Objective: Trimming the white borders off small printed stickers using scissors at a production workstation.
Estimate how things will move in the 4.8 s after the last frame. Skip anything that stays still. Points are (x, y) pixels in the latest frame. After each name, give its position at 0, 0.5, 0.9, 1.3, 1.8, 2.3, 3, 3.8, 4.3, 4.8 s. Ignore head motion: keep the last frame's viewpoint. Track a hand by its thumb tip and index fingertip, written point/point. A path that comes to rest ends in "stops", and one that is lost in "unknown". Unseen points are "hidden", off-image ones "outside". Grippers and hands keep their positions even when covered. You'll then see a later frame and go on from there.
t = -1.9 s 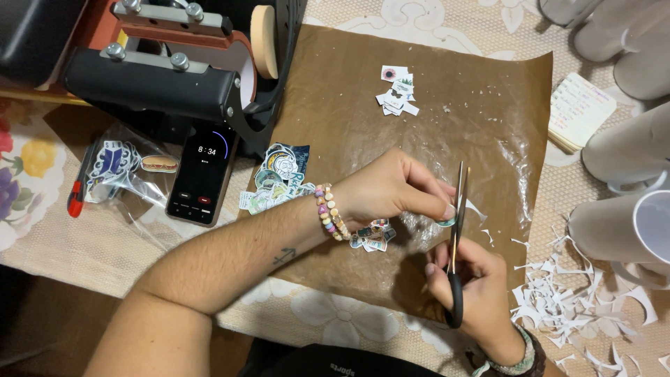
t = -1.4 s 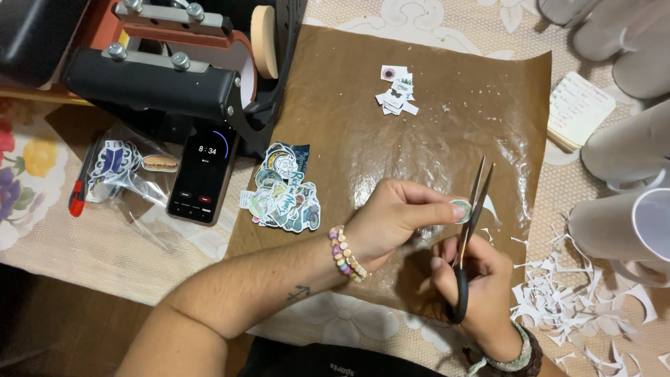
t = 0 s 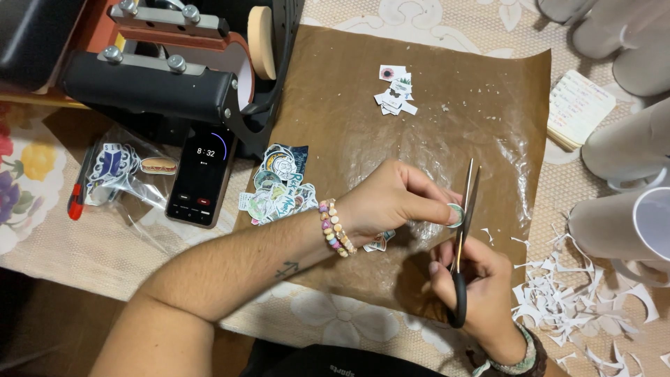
black-handled scissors: (461, 241) (468, 238) (468, 241) (466, 241) (465, 241) (471, 237) (471, 239) (469, 238) (470, 275) (521, 282)
round green sticker: (454, 215) (465, 208) (462, 217) (460, 217) (459, 214) (465, 210) (466, 217) (464, 213) (544, 226) (521, 222)
left hand: (455, 219)/(455, 212) (464, 213)/(464, 220) (460, 222)/(462, 218) (460, 220)/(460, 220) (458, 219)/(457, 212) (465, 222)/(467, 225) (467, 224)/(458, 242) (461, 220)/(459, 221) (538, 234)/(528, 229) (510, 228)/(508, 219)
right hand: (430, 262)/(446, 272) (436, 256)/(449, 265) (436, 257)/(451, 265) (436, 261)/(449, 268) (435, 260)/(449, 269) (438, 256)/(452, 265) (437, 257)/(451, 266) (439, 258)/(451, 265) (431, 288)/(444, 300) (471, 281)/(487, 289)

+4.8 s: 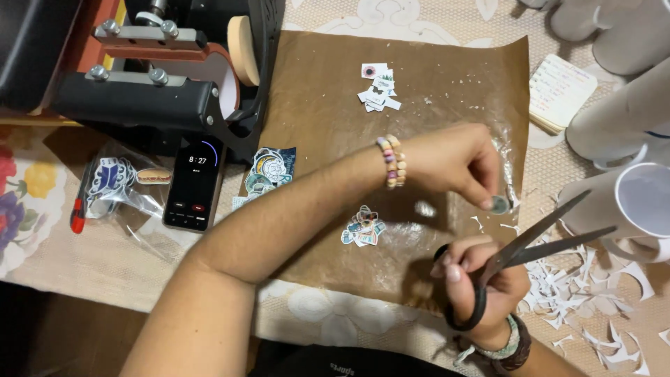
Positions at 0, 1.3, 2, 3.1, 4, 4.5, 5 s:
black-handled scissors: (500, 262) (480, 209) (477, 208) (480, 205) (480, 194) (491, 194) (472, 222)
round green sticker: (498, 204) (368, 226) (368, 226) hidden hidden hidden hidden
white sticker with gray-blue print: (383, 85) hidden hidden (429, 204) (432, 206) (436, 201) (470, 194)
green succulent sticker: (385, 76) (385, 76) (401, 49) stops
left hand: (491, 212)/(488, 203) (377, 97)/(377, 85) (403, 65)/(402, 63) (426, 195)/(422, 200) (433, 222)/(428, 212) (441, 206)/(436, 198) (467, 195)/(464, 212)
right hand: (452, 264)/(469, 272) (444, 217)/(456, 227) (439, 219)/(451, 227) (440, 216)/(457, 218) (431, 208)/(455, 207) (444, 207)/(467, 207) (430, 235)/(451, 244)

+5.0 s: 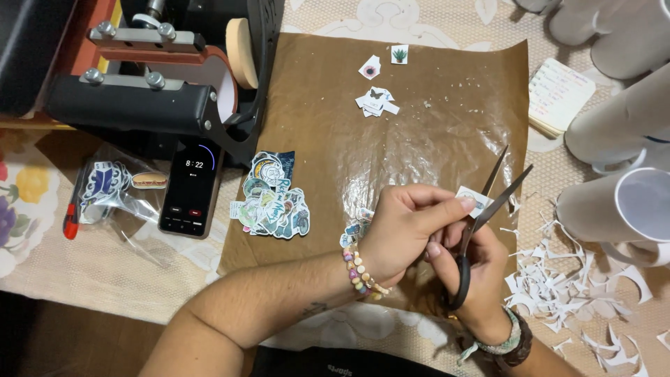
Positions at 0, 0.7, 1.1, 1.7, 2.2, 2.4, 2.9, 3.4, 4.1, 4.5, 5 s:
black-handled scissors: (474, 229) (475, 229) (473, 229) (470, 230) (462, 232) (468, 229) (463, 229) (457, 234) stops
white sticker with gray-blue print: (473, 202) (475, 206) (471, 204) (466, 203) (459, 204) (465, 200) (456, 205) (453, 207) (450, 212) stops
left hand: (471, 203)/(468, 220) (474, 206)/(457, 237) (471, 204)/(461, 228) (468, 205)/(463, 216) (461, 208)/(450, 211) (467, 211)/(466, 219) (458, 208)/(453, 225) (452, 209)/(449, 212) (449, 212)/(442, 215) (448, 214)/(442, 217) (444, 214)/(442, 211)
right hand: (432, 242)/(453, 251) (439, 241)/(455, 248) (436, 240)/(452, 247) (432, 245)/(450, 255) (428, 253)/(444, 260) (431, 246)/(449, 257) (424, 249)/(442, 254) (422, 254)/(442, 260) stops

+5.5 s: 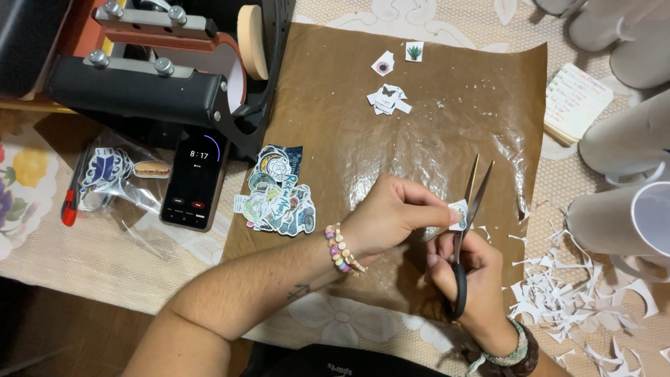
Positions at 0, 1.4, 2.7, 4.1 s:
black-handled scissors: (463, 236) (476, 235) (486, 236) (471, 240)
white sticker with gray-blue print: (457, 215) (478, 215) (481, 217) (466, 213)
left hand: (458, 218)/(455, 224) (472, 220)/(472, 221) (478, 216)/(479, 212) (463, 212)/(467, 208)
right hand: (430, 253)/(448, 265) (438, 251)/(454, 262) (446, 251)/(461, 261) (437, 261)/(450, 269)

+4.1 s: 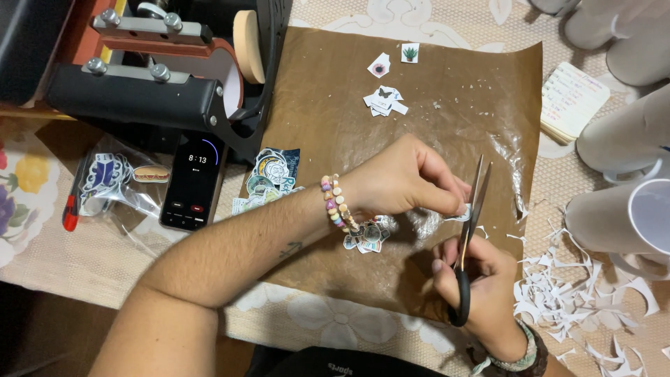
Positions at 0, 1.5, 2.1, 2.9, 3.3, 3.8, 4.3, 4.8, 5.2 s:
left hand: (459, 211)/(462, 207) (461, 214)/(464, 203) (454, 214)/(450, 208) (472, 213)/(472, 221) (470, 213)/(463, 228) (467, 213)/(464, 211) (461, 212)/(464, 206) stops

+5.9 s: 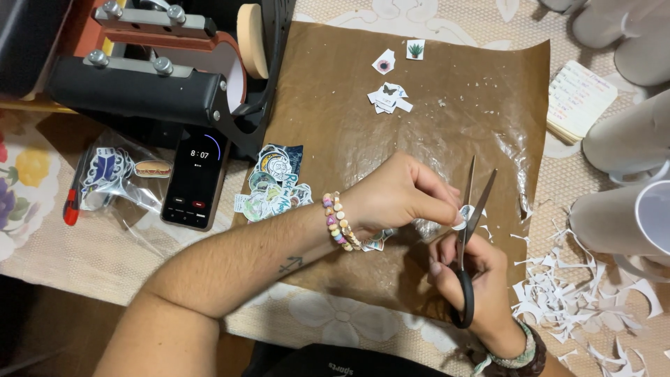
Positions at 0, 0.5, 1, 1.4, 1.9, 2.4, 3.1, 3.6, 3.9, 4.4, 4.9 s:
white sticker with gray-blue print: (464, 217) (462, 215) (460, 219) (458, 222) (461, 221) (463, 220) (461, 221) (461, 220) (461, 220) (459, 228) (454, 229)
left hand: (454, 219)/(460, 215) (456, 219)/(455, 217) (451, 223)/(452, 224) (452, 225)/(453, 225) (455, 225)/(458, 221) (458, 225)/(462, 220) (456, 227)/(455, 230) (458, 222)/(458, 221) (464, 215)/(463, 220) (464, 221)/(463, 227) (458, 221)/(459, 224)

